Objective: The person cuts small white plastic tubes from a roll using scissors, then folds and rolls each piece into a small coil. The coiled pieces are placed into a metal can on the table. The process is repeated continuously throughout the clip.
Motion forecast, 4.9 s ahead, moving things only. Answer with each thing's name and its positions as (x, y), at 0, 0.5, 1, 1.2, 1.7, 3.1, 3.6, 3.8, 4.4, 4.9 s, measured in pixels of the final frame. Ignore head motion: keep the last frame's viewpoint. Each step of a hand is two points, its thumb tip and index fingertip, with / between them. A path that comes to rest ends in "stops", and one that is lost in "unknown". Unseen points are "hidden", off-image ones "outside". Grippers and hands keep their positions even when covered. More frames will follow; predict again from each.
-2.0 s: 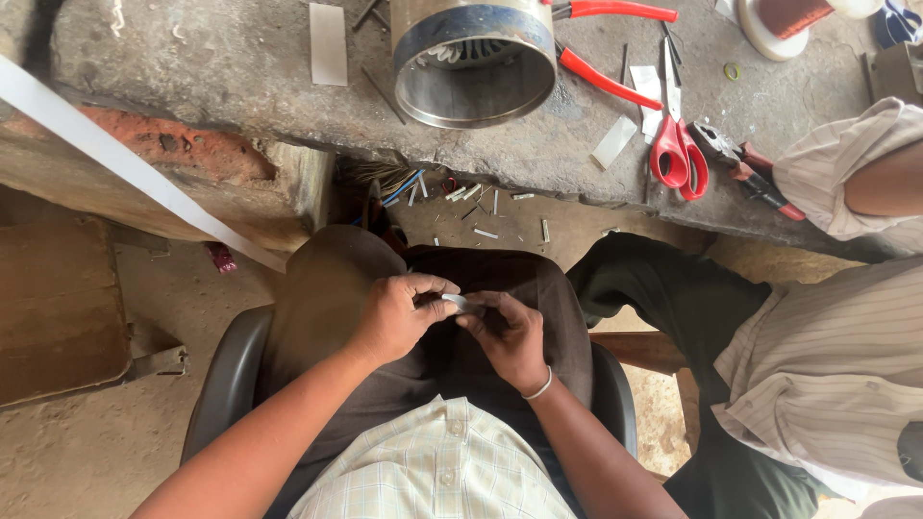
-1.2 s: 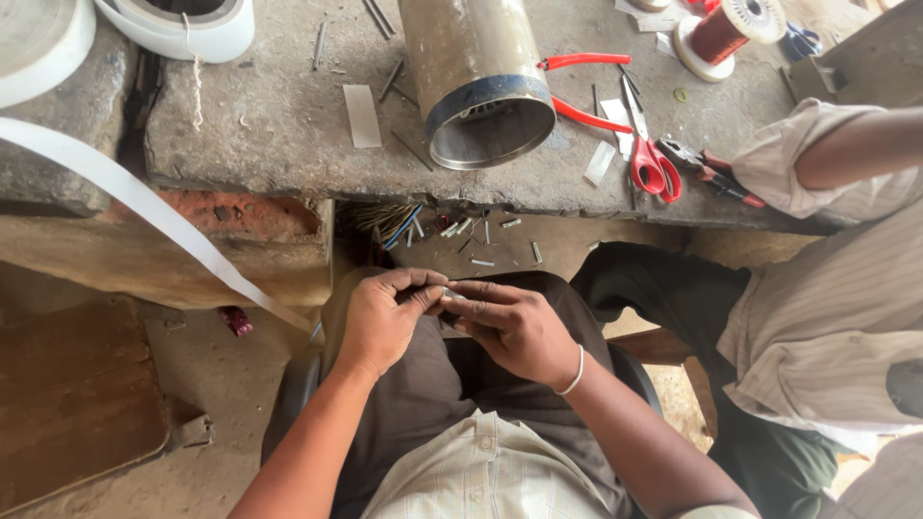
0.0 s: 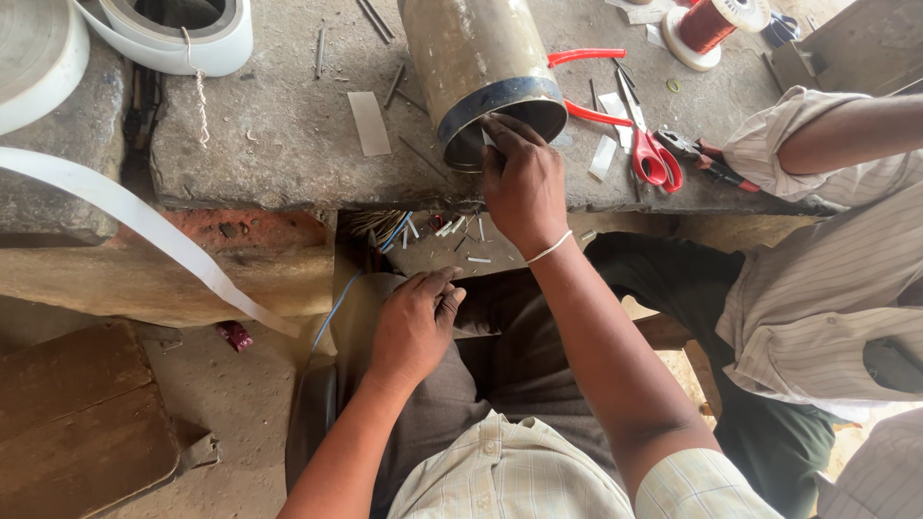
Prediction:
left hand: (464, 292)/(457, 273) (468, 297)/(461, 277) (470, 303)/(463, 281) (468, 306)/(462, 283) (469, 313)/(464, 288) (468, 325)/(463, 294) (467, 325)/(462, 295) (468, 327)/(463, 297) (466, 329)/(463, 298) (409, 170)/(406, 186)
right hand: (490, 149)/(486, 119) (490, 156)/(482, 125) (485, 149)/(481, 126) (478, 134)/(484, 125) (480, 142)/(492, 147) (490, 124)/(493, 119) (483, 125)/(488, 116) (468, 139)/(486, 129) (471, 152)/(481, 109) (544, 219)/(580, 190)

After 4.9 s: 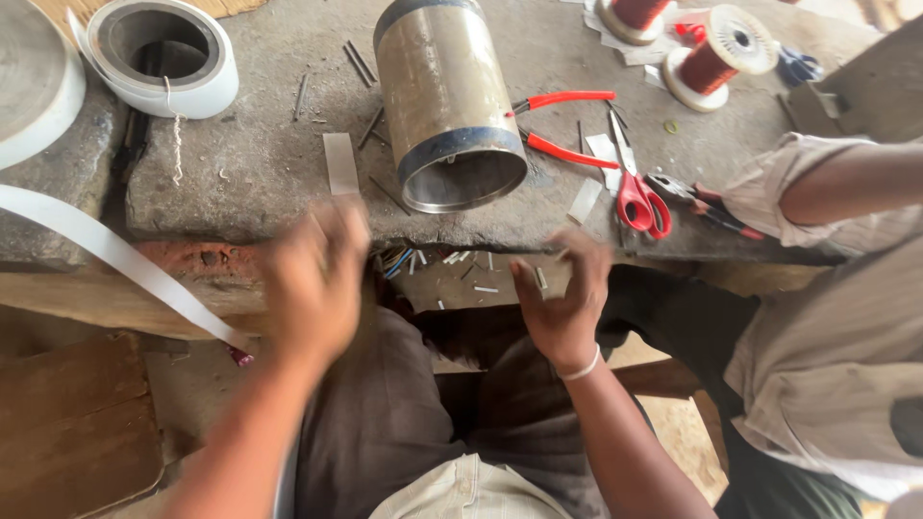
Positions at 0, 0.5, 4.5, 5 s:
metal cylinder with blue rims: (447, 104) (449, 101) (446, 101) (465, 97)
right hand: (520, 263)/(552, 237) (470, 168)/(534, 127) (455, 187)/(507, 146) (500, 192)/(558, 148)

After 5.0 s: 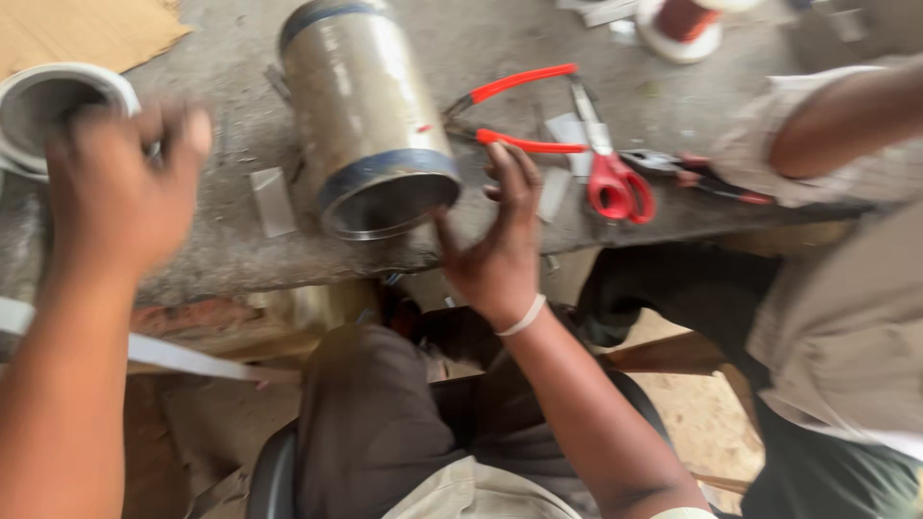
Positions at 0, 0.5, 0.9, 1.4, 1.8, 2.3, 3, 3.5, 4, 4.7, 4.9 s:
metal cylinder with blue rims: (369, 118) (374, 164) stops
white plastic strip: (273, 202) (306, 223) (415, 348) (441, 375) (452, 377) (447, 367) (444, 364) stops
white plastic strip: (567, 134) (567, 134) (532, 220) (494, 312) (468, 375) (452, 367) (449, 362) (449, 359) stops
left hand: (218, 155)/(202, 147) (328, 277)/(307, 224) (395, 360)/(393, 344) (433, 360)/(431, 338) (448, 359)/(442, 338) (444, 351)/(440, 329) (439, 348)/(437, 328) (439, 346)/(436, 329) (434, 344)/(432, 329) (451, 349)/(447, 352) (451, 349)/(447, 354)
right hand: (453, 200)/(500, 147) (579, 128)/(581, 104) (547, 132)/(590, 64) (613, 178)/(592, 174) (472, 360)/(477, 331) (458, 377)/(461, 339) (453, 383)/(454, 344) (452, 382)/(454, 344) (460, 374)/(460, 341) (466, 367)/(473, 332) (560, 297)/(565, 288)

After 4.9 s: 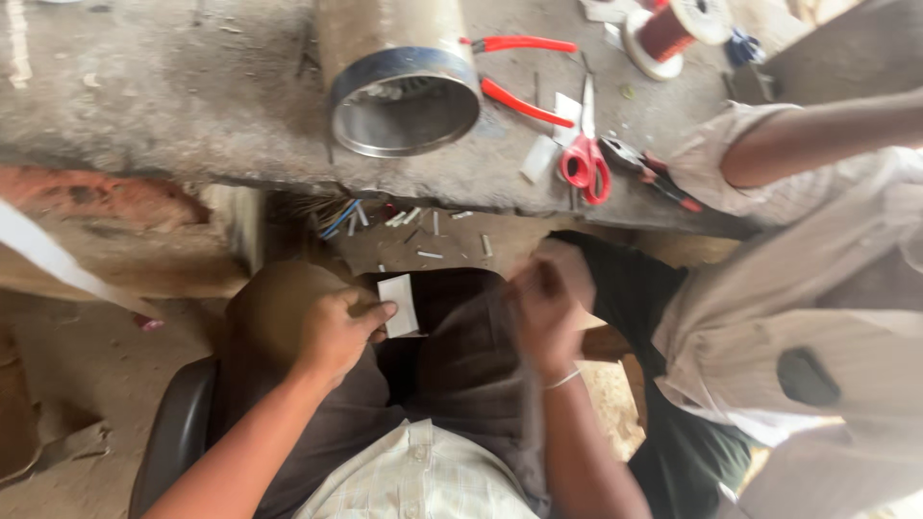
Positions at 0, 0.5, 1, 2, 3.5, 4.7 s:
red-handled scissors: (586, 141) (603, 137) (450, 371) (423, 362) (430, 356) (456, 342)
right hand: (521, 260)/(527, 252) (603, 159)/(623, 139) (472, 410)/(441, 374) (426, 403)/(418, 389) (433, 395)/(423, 384) (450, 380)/(443, 365)

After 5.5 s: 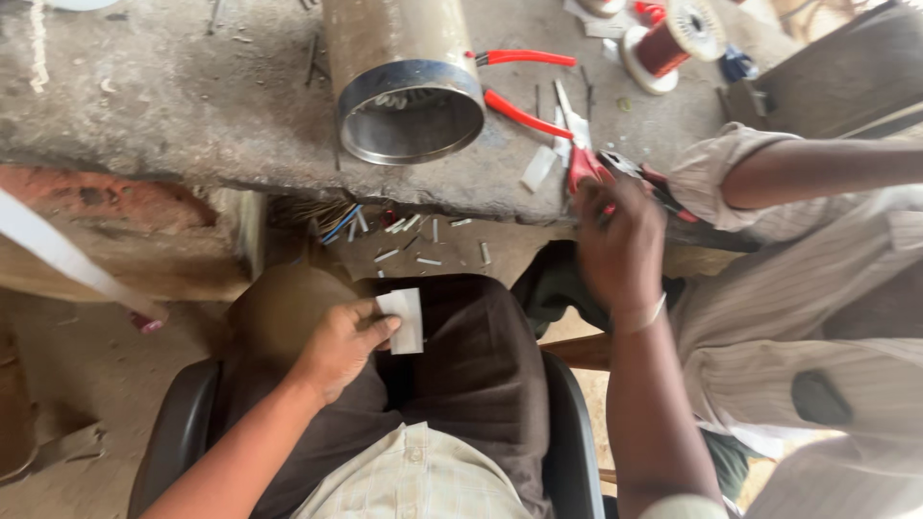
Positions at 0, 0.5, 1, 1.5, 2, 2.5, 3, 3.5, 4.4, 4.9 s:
white plastic strip: (404, 320) (366, 276) (274, 74) stops
white plastic strip: (410, 321) (452, 322) (427, 334) (400, 355) (400, 358) (409, 346) (412, 354) (412, 363) stops
left hand: (404, 318)/(413, 313) (348, 276)/(333, 245) (221, 80)/(215, 96) (400, 336)/(397, 328) (402, 341)/(408, 324) (393, 354)/(401, 343) (405, 367)/(410, 348) (406, 352)/(411, 334) (412, 347)/(411, 336) (410, 337)/(405, 320)
right hand: (574, 207)/(574, 200) (454, 326)/(453, 299) (434, 341)/(432, 304) (406, 362)/(407, 338) (424, 347)/(413, 340) (436, 333)/(430, 333) (433, 332)/(427, 329) (421, 357)/(425, 350) (425, 352)/(426, 347) (421, 349)/(418, 339)

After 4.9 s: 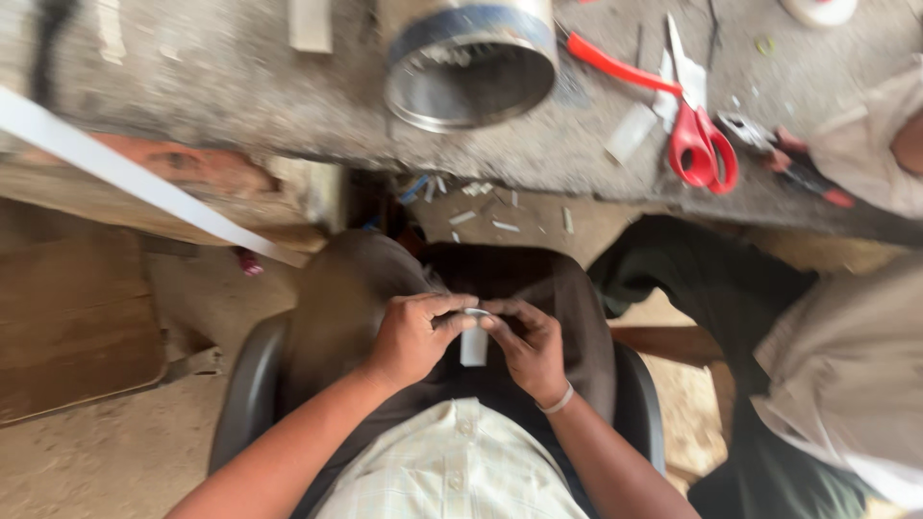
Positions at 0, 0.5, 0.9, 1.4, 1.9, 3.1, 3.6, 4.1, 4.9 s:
thin metal rod: outside outside outside outside (299, 4) hidden hidden hidden hidden
right hand: (484, 320)/(483, 309) (466, 313)/(464, 302) (462, 310)/(462, 300) (461, 308)/(461, 300) (462, 308)/(462, 303) (478, 324)/(478, 318) (481, 325)/(478, 314) (480, 323)/(477, 317) (483, 325)/(479, 309)

